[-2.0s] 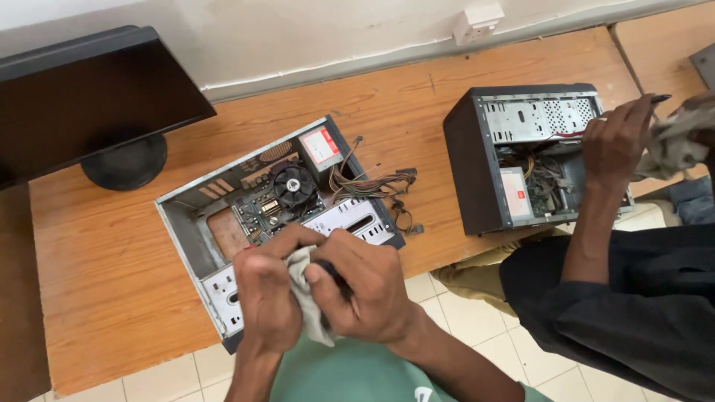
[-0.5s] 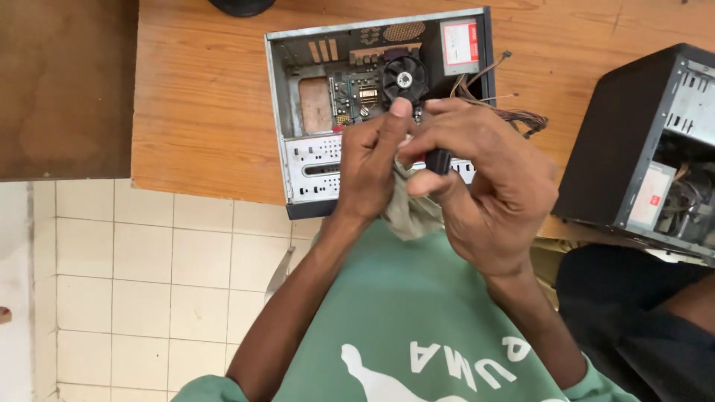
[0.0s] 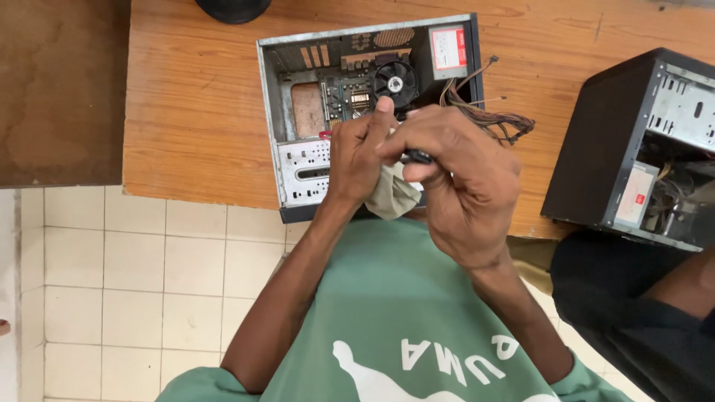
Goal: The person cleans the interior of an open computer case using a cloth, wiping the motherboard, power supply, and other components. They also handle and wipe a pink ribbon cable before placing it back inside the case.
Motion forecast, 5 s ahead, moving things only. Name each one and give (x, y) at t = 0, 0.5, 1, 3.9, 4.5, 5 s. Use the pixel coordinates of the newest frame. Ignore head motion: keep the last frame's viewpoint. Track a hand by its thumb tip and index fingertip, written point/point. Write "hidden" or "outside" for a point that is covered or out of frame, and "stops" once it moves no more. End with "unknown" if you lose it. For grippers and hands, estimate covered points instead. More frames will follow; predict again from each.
pale green cleaning cloth: (392, 193) (363, 175) (407, 141) (365, 132) (515, 153) (468, 164)
pink ribbon cable: (416, 156) (393, 136) (444, 88) outside (474, 152) (476, 191)
left hand: (386, 104)/(398, 143) (342, 106)/(353, 144) (403, 57)/(413, 107) (321, 96)/(339, 99) (542, 91)/(549, 100) (530, 94)/(524, 113)
right hand: (399, 168)/(394, 138) (480, 139)/(447, 129) (512, 27)/(504, 47) outside (487, 264)/(470, 236) (471, 177)/(476, 159)

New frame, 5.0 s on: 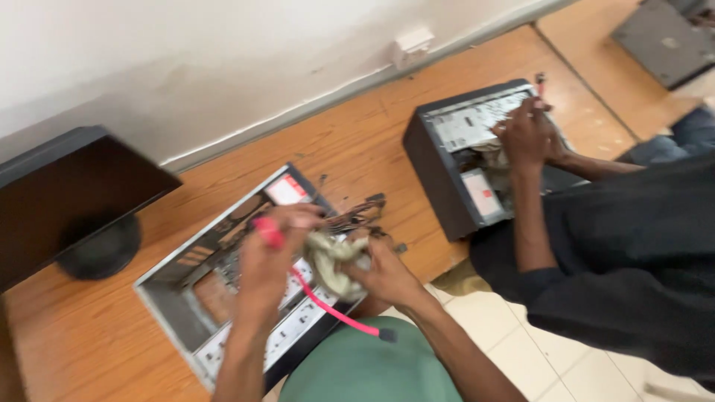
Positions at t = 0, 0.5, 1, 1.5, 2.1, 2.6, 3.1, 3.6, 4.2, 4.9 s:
pale green cleaning cloth: (335, 261) (327, 215) (329, 202) (371, 156) (476, 149) (346, 229) (494, 146) (441, 124) (366, 164) (366, 164)
pink ribbon cable: (313, 297) (231, 230) (344, 183) (367, 244) (295, 261) (302, 287) (261, 299) outside (61, 360) (233, 310)
left hand: (300, 221)/(312, 228) (328, 245)/(318, 263) (339, 262)/(338, 289) (322, 299)/(321, 306) (320, 233)/(329, 223) (318, 254)/(320, 234) (279, 259)/(279, 247) outside/(35, 354) outside (161, 320)/(174, 316)
right hand: (342, 270)/(340, 254) (357, 228)/(335, 227) (349, 190)/(335, 189) (394, 150)/(387, 126) (513, 169)/(493, 145) (347, 242)/(332, 206) (483, 167)/(479, 147) (412, 138)/(411, 139) (293, 251)/(279, 209) (278, 318)/(282, 305)

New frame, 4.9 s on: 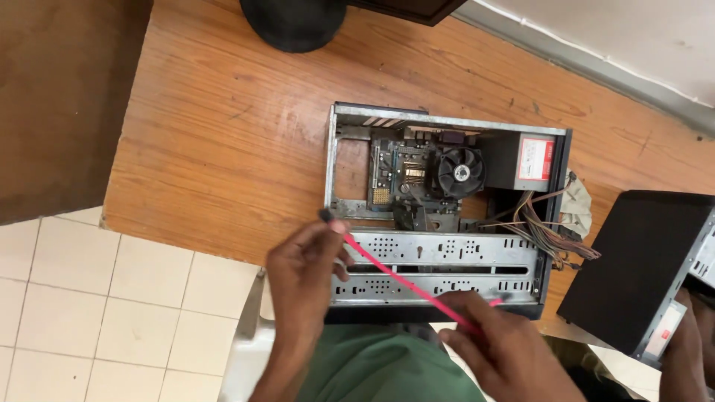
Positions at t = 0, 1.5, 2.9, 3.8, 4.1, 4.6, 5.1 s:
pink ribbon cable: (408, 285) (420, 358) (389, 290) (400, 190) (403, 191) (402, 191) (392, 203)
left hand: (337, 224)/(346, 227) (352, 234)/(354, 241) (319, 191)/(317, 197) (310, 188)/(311, 199) stops
right hand: (443, 337)/(444, 315) (439, 215)/(444, 204) (393, 192)/(384, 190) (372, 162)/(359, 142) (369, 171)/(364, 167) (390, 159)/(386, 156) (380, 181)/(385, 172)

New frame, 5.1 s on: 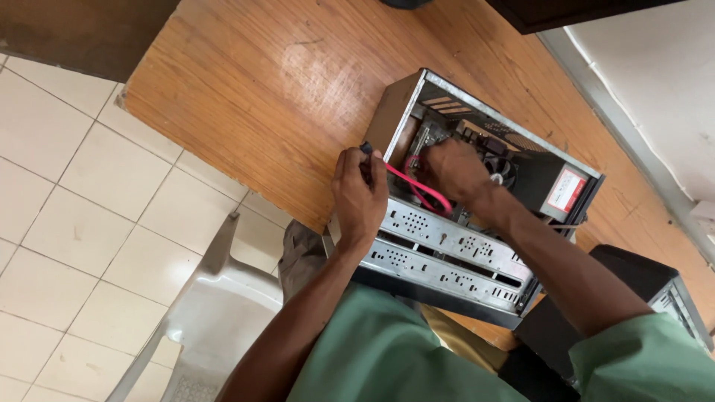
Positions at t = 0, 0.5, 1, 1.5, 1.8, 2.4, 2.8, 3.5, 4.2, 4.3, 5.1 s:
pink ribbon cable: (436, 197) (398, 182) (397, 186) (394, 187) (394, 190) (395, 186) (385, 134) (373, 173) (361, 175) (409, 188) (397, 142)
left hand: (377, 153)/(369, 165) (378, 154)/(371, 164) (377, 156)/(370, 167) (378, 157)/(370, 168) (381, 162)/(373, 171) (379, 161)/(372, 171) (414, 20)/(411, 44) (489, 244)/(475, 236) (471, 232)/(468, 221) (471, 213)/(467, 203) (468, 202)/(470, 191)
right hand: (422, 172)/(428, 166) (414, 185)/(412, 173) (411, 190)/(424, 173) (407, 176)/(402, 178) (405, 178)/(403, 181) (459, 189)/(462, 169) (525, 277)/(512, 263) (487, 254)/(502, 232) (543, 283)/(564, 258) (571, 290)/(603, 274) (560, 286)/(584, 269)

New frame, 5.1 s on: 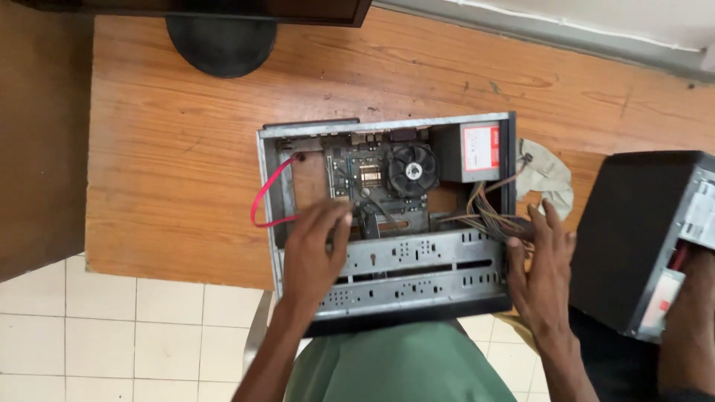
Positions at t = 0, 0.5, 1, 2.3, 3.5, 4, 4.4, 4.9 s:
pale green cleaning cloth: (544, 179) (544, 179) (544, 179) (544, 179) (544, 179) (544, 179) (544, 179) (683, 280)
left hand: (347, 216)/(346, 203) (342, 213)/(342, 215) (333, 227)/(336, 213) (337, 220)/(339, 209) (342, 226)/(343, 222) (344, 228)/(346, 223) (354, 230)/(354, 224) (356, 243)/(354, 237)
right hand: (507, 237)/(524, 206) (404, 216)/(412, 229) (385, 194)/(389, 199) (427, 200)/(438, 196) (435, 190)/(421, 185) (412, 221)/(408, 204) (594, 173)/(600, 155) (679, 253)/outside

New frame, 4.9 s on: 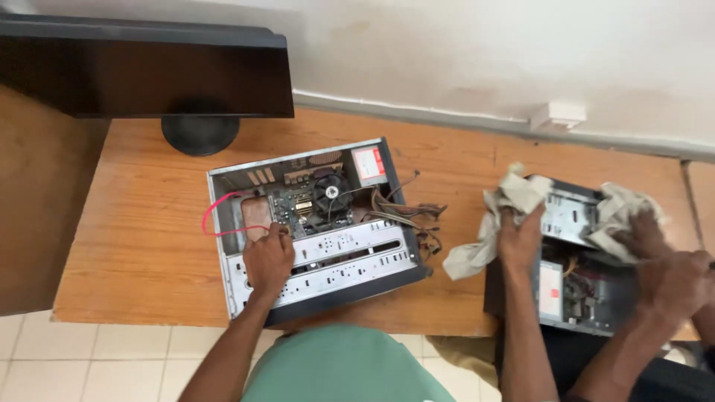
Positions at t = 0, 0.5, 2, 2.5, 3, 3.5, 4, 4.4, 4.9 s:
pale green cleaning cloth: (500, 214) (369, 194) (367, 192) (349, 202) (349, 193) (446, 166) (365, 203) (373, 221) (360, 196)
left hand: (282, 233)/(282, 232) (277, 230)/(274, 230) (325, 191)/(324, 189) (294, 179)/(291, 172) (322, 213)/(329, 203) (330, 201)/(338, 208) (327, 193)/(333, 209) (331, 193)/(337, 205) (339, 197)/(334, 185)
right hand: (501, 205)/(527, 190) (372, 227)/(363, 210) (375, 207)/(366, 197) (342, 207)/(337, 205) (342, 205)/(338, 196) (466, 155)/(453, 141) (360, 215)/(352, 207) (337, 221)/(333, 210) (347, 189)/(338, 186)

